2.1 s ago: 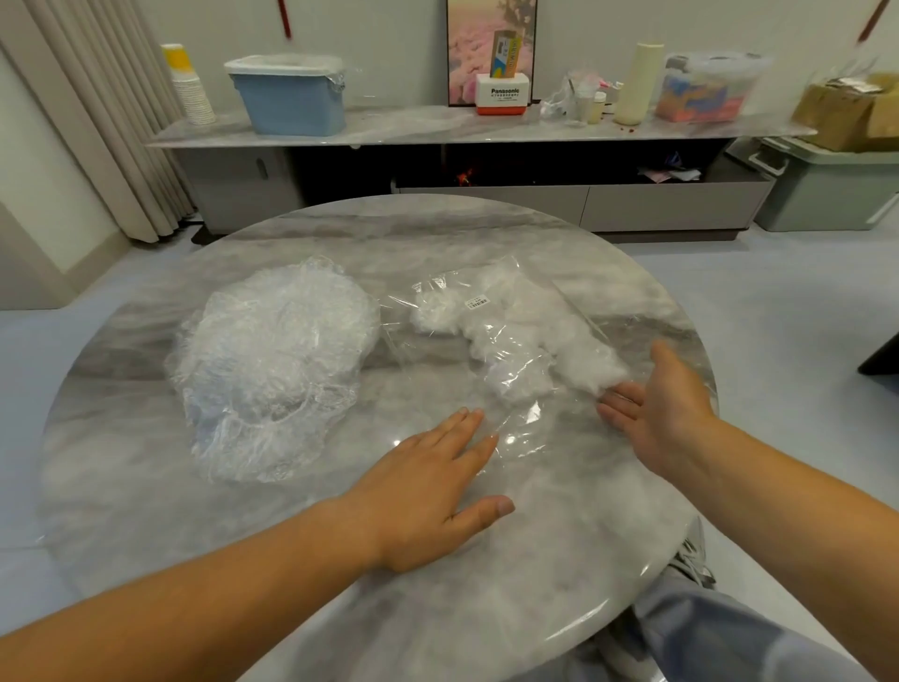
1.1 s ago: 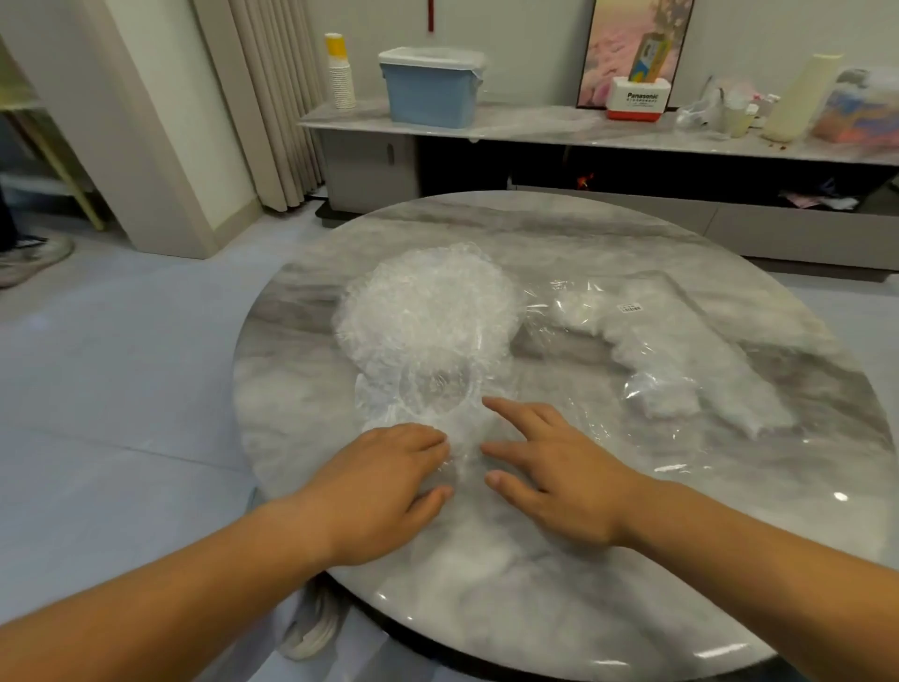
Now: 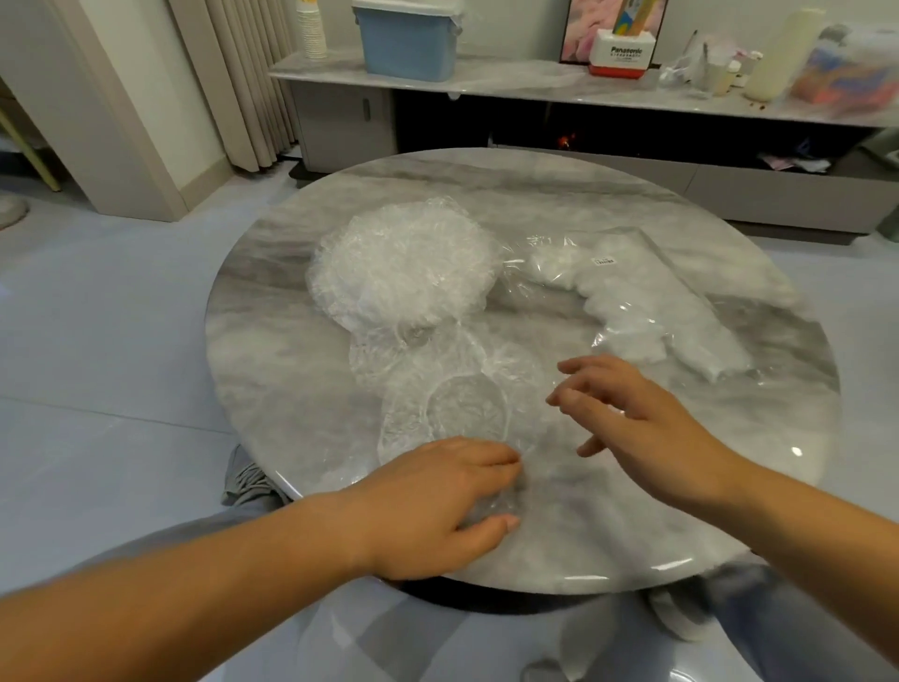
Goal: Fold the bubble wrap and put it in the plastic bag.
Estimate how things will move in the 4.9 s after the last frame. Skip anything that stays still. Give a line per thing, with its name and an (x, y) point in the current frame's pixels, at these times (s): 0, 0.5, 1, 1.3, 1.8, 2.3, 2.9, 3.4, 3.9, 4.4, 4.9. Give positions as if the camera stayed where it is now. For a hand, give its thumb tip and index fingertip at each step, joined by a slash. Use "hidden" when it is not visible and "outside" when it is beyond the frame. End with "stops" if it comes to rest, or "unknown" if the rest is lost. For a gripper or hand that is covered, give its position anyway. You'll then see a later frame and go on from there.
clear crinkled plastic cover: (457, 408) (480, 428) (489, 432) (487, 428) (489, 436) (484, 433) (474, 442) (464, 481) (469, 481) (444, 469) (484, 452)
left hand: (518, 514)/(527, 474) (471, 549)/(482, 452) (471, 486)/(457, 488) (466, 431)/(440, 458) (459, 442)/(423, 445) (470, 439)/(431, 386) (468, 434)/(428, 386) (469, 477)/(447, 423) (450, 489)/(399, 471) (448, 444)/(412, 448) (451, 392)/(467, 434)
right hand: (558, 393)/(544, 405) (543, 517)/(514, 497) (555, 501)/(520, 485) (537, 476)/(520, 475) (538, 481)/(536, 499) (505, 393)/(498, 400) (490, 405)/(482, 412) (502, 547)/(487, 518) (510, 532)/(485, 499) (481, 537)/(458, 499) (486, 532)/(460, 503)

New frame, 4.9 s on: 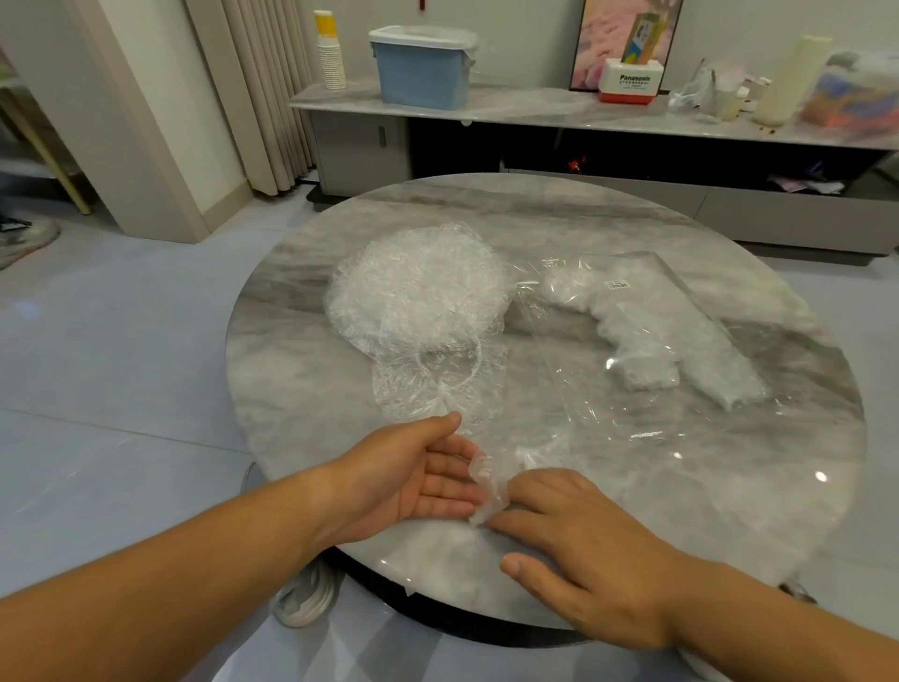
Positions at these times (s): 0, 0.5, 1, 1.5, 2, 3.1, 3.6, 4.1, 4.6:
clear crinkled plastic cover: (499, 478) (518, 471) (511, 488) (509, 478) (500, 477) (550, 414) (706, 383) (710, 427) (698, 387)
left hand: (465, 417)/(481, 459) (481, 438)/(495, 438) (527, 467)/(502, 429) (512, 461)/(500, 452) (492, 468)/(497, 451) (552, 413)/(549, 381) (693, 417)/(679, 415) (693, 456)/(654, 375) (687, 471)/(655, 389)
right hand: (502, 560)/(474, 530) (527, 554)/(512, 517) (540, 556)/(513, 530) (561, 473)/(534, 458) (563, 395)/(521, 424) (617, 426)/(571, 420) (796, 340)/(720, 386) (777, 364)/(711, 433) (780, 344)/(706, 380)

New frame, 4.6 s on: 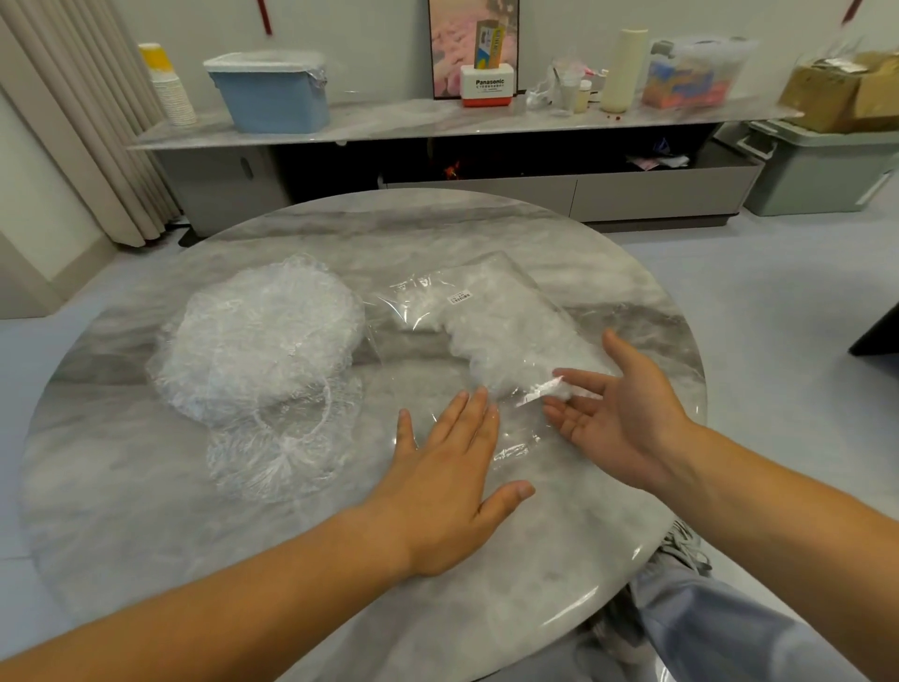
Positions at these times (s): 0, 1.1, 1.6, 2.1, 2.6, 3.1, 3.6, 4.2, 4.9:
clear crinkled plastic cover: (541, 387) (506, 380) hidden hidden hidden hidden hidden hidden hidden
clear crinkled plastic cover: (284, 439) (284, 439) (279, 437) (311, 452) (315, 498) (320, 478) (314, 489) (332, 491) (275, 539)
left hand: (525, 484)/(496, 400) (447, 472)/(439, 444) (273, 527)/(284, 518) (275, 566)/(284, 510) (268, 567)/(268, 555) (289, 489)/(261, 474) (285, 484)/(256, 447) (285, 483)/(246, 432) (253, 510)/(243, 474)
right hand: (598, 332)/(550, 378) (562, 369)/(545, 400) (291, 514)/(324, 519) (337, 552)/(361, 561) (342, 526)/(332, 536) (323, 508)/(344, 510) (309, 500)/(320, 505) (288, 418)/(297, 455) (254, 546)/(275, 553)

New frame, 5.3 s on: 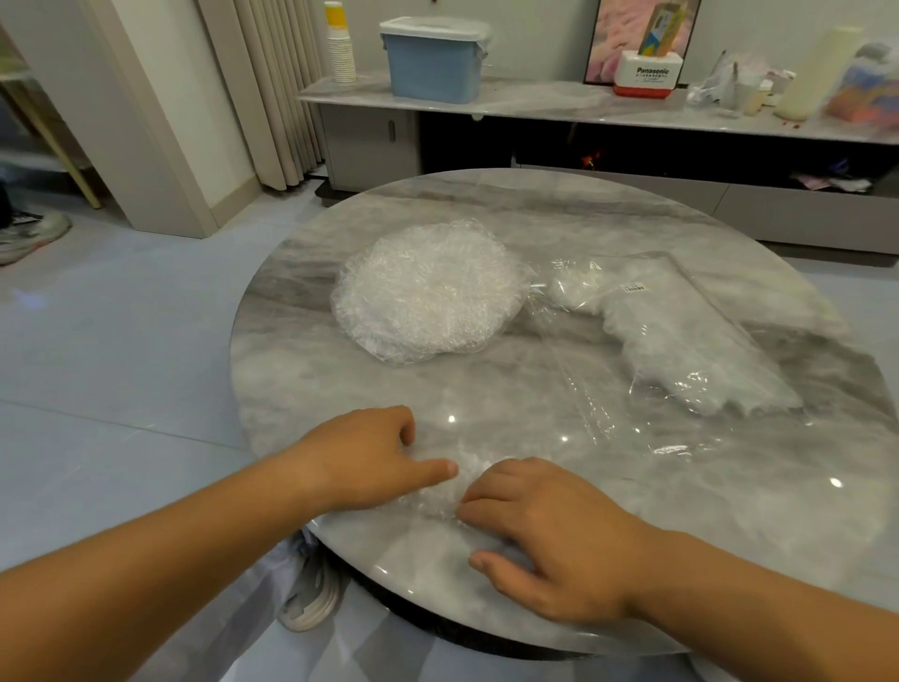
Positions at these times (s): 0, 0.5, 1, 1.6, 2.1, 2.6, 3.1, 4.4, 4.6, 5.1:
clear crinkled plastic cover: (449, 488) (441, 481) (438, 481) (494, 473) (502, 478) (502, 485) (533, 434) (522, 453) (547, 438) (685, 404)
left hand: (457, 463)/(412, 450) (434, 455)/(394, 446) (450, 449)/(414, 456) (453, 455)/(476, 453) (481, 451)/(475, 435) (513, 473)/(497, 447) (526, 426)/(515, 421) (542, 411)/(547, 445) (542, 425)/(540, 413) (678, 396)/(668, 356)
right hand: (473, 556)/(461, 524) (476, 547)/(460, 490) (462, 555)/(460, 527) (511, 545)/(494, 519) (510, 573)/(497, 528) (530, 576)/(505, 521) (570, 407)/(532, 409) (563, 513)/(533, 457) (604, 458)/(576, 410) (760, 376)/(684, 401)

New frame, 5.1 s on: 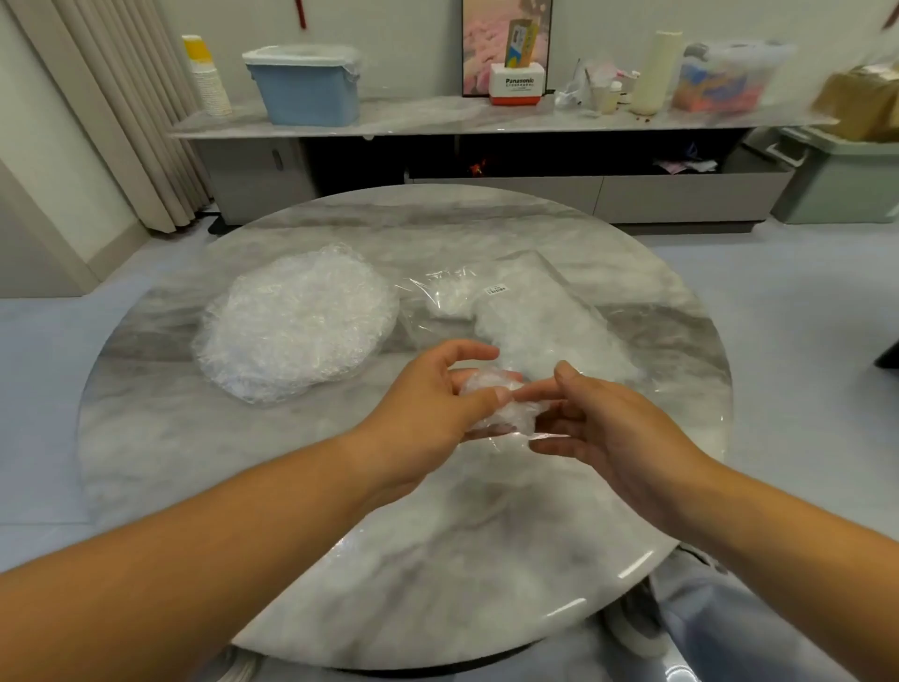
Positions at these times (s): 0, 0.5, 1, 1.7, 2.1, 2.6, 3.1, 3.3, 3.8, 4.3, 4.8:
clear crinkled plastic cover: (503, 401) (591, 387) (589, 382) (558, 374) (560, 376) hidden hidden hidden hidden hidden hidden
clear crinkled plastic cover: hidden hidden hidden hidden hidden hidden hidden hidden (296, 331) (317, 388) (330, 474)
left hand: (506, 393)/(498, 356) (569, 385)/(567, 405) (576, 434)/(547, 363) (577, 460)/(560, 389) (577, 457)/(573, 410) (350, 389)/(343, 361) (330, 379)/(321, 355) (335, 383)/(323, 368) (326, 387)/(316, 376) (314, 464)/(329, 405) (310, 579)/(339, 525)
right hand: (556, 365)/(512, 396) (651, 328)/(596, 399) (665, 329)/(604, 387) (642, 314)/(576, 354) (651, 355)/(607, 393) (380, 422)/(385, 431) (373, 450)/(401, 443) (373, 442)/(400, 438) (364, 435)/(380, 416) (372, 469)/(372, 446) (382, 598)/(381, 578)

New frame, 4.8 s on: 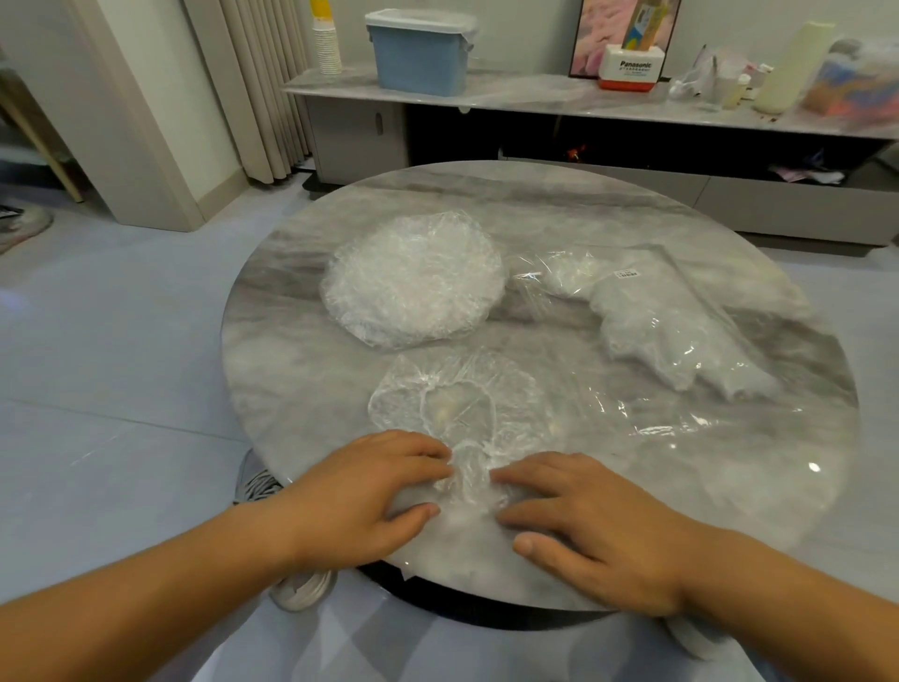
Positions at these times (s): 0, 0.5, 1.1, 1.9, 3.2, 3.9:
clear crinkled plastic cover: (461, 419) (462, 413) (456, 398) (473, 396) (458, 448) (470, 471)
left hand: (440, 508)/(459, 467) (460, 477)/(447, 456) (443, 398)/(416, 380) (449, 392)/(397, 337) (451, 423)/(411, 420) (458, 451)/(431, 454)
right hand: (515, 536)/(497, 522) (527, 471)/(494, 453) (483, 443)/(473, 395) (481, 315)/(475, 351) (484, 499)/(480, 494) (502, 546)/(482, 476)

